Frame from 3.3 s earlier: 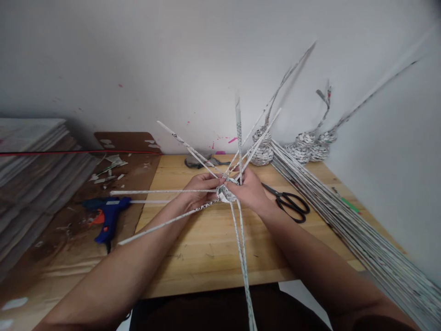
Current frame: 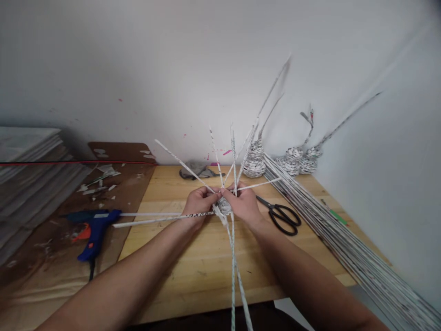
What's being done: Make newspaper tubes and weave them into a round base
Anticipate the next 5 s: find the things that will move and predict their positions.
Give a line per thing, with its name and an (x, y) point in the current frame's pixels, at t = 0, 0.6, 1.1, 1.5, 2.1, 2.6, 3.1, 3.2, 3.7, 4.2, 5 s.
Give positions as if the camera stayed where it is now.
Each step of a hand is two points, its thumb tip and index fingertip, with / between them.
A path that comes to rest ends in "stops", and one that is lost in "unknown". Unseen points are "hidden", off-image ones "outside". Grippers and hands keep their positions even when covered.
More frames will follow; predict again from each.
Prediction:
woven newspaper base with long radiating spokes: (225, 203) (226, 204) (228, 204) (230, 207) (219, 194) (223, 198) (220, 198) (220, 197) (221, 198) (221, 199) (218, 203)
left hand: (226, 194)/(220, 191) (227, 194)/(222, 192) (222, 194)/(223, 193) (222, 196)/(225, 195) (217, 185)/(214, 183) (221, 189)/(218, 187) (218, 188)/(218, 186) (218, 188)/(217, 185) (219, 189)/(216, 186) (222, 188)/(218, 187) (225, 191)/(221, 189)
right hand: (222, 188)/(228, 193) (225, 184)/(232, 193) (229, 182)/(234, 195) (232, 181)/(230, 192) (230, 183)/(225, 184) (235, 179)/(230, 187) (221, 195)/(218, 188) (225, 193)/(218, 189) (221, 194)/(222, 186) (225, 187)/(227, 190) (222, 193)/(222, 192)

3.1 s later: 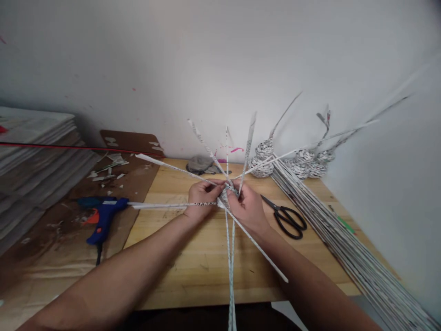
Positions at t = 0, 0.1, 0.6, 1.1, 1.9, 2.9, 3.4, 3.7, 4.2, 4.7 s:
right hand: (229, 192)/(225, 185) (232, 191)/(225, 186) (228, 191)/(229, 184) (233, 185)/(233, 187) (229, 190)/(229, 190) (230, 191)/(231, 189) (228, 189)/(231, 191) (226, 190)/(233, 188) (240, 178)/(240, 185) (226, 189)/(229, 186)

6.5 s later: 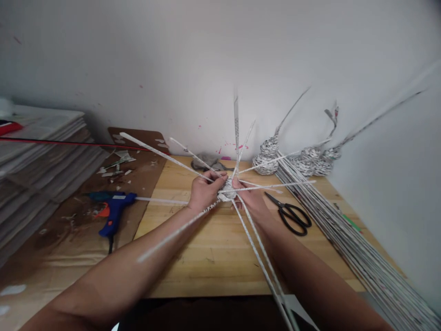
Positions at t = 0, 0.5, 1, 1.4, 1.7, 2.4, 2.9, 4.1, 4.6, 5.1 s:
woven newspaper base with long radiating spokes: (227, 190) (231, 194) (231, 195) (231, 194) (239, 188) (235, 201) (234, 200) (227, 187) (232, 191) (233, 192)
left hand: (230, 176)/(225, 176) (236, 179)/(229, 181) (235, 181)/(229, 179) (233, 178)/(229, 177) (235, 185)/(231, 175) (236, 192)/(230, 188) (238, 192)/(233, 188) (226, 175)/(222, 175) (231, 180)/(227, 179) (234, 183)/(229, 181)
right hand: (231, 181)/(227, 186) (235, 181)/(234, 182) (236, 181)/(236, 182) (234, 181)/(233, 183) (242, 177)/(241, 181) (235, 188)/(233, 189) (234, 188)/(232, 189) (239, 187)/(231, 180) (232, 184)/(232, 183) (236, 184)/(233, 185)

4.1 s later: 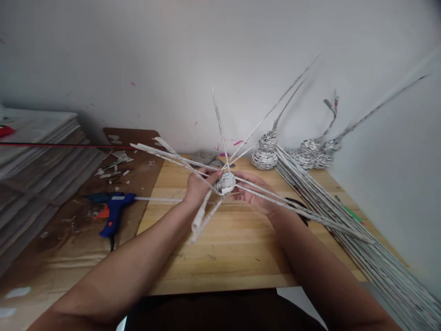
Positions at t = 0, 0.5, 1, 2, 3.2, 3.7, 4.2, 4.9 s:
woven newspaper base with long radiating spokes: (225, 184) (231, 187) (232, 188) (232, 190) (233, 193) (237, 195) (239, 194) (234, 189)
left hand: (224, 171)/(221, 172) (230, 177)/(226, 176) (232, 180)/(227, 177) (232, 179)/(228, 176) (234, 181)/(230, 179) (236, 181)/(233, 182) (235, 181)/(234, 182) (229, 178)/(231, 177)
right hand: (237, 183)/(229, 176) (231, 181)/(230, 180) (234, 181)/(231, 181) (236, 183)/(231, 173) (233, 181)/(233, 178) (237, 178)/(237, 181) (244, 172)/(241, 178) (235, 176)/(239, 177)

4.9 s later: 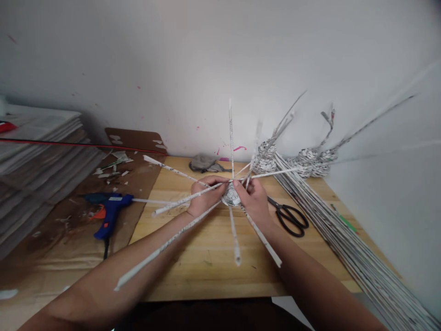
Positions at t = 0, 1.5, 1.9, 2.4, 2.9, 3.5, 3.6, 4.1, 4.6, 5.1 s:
left hand: (228, 183)/(230, 182) (232, 183)/(229, 181) (231, 183)/(228, 183) (232, 185)/(230, 186) (234, 186)/(229, 187) (231, 192)/(229, 188) (234, 195)/(230, 192) (235, 191)/(228, 189) (234, 189)/(228, 186) (231, 188)/(227, 185)
right hand: (234, 182)/(238, 183) (232, 186)/(232, 191) (231, 187)/(231, 192) (231, 189)/(228, 191) (233, 183)/(233, 186) (234, 185)/(234, 187) (232, 187)/(232, 189) (232, 187)/(238, 191) (238, 180)/(240, 191) (236, 181)/(238, 185)

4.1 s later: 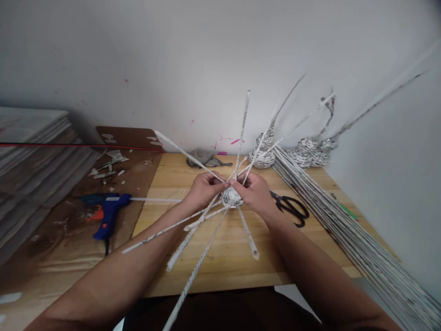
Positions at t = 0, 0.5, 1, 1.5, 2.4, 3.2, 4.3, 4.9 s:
woven newspaper base with long radiating spokes: (232, 196) (233, 193) (233, 192) (229, 187) (226, 189) (225, 184) (222, 181) (226, 190)
left hand: (234, 185)/(227, 184) (232, 183)/(226, 180) (230, 182)/(226, 179) (225, 181)/(224, 179) (229, 177)/(223, 175) (223, 174)/(218, 173) (218, 170)/(215, 170) (228, 178)/(225, 177)
right hand: (231, 181)/(237, 185) (236, 174)/(239, 185) (234, 175)/(236, 179) (235, 176)/(231, 170) (233, 179)/(232, 172) (220, 186)/(226, 177) (227, 185)/(222, 175) (227, 180)/(225, 185)

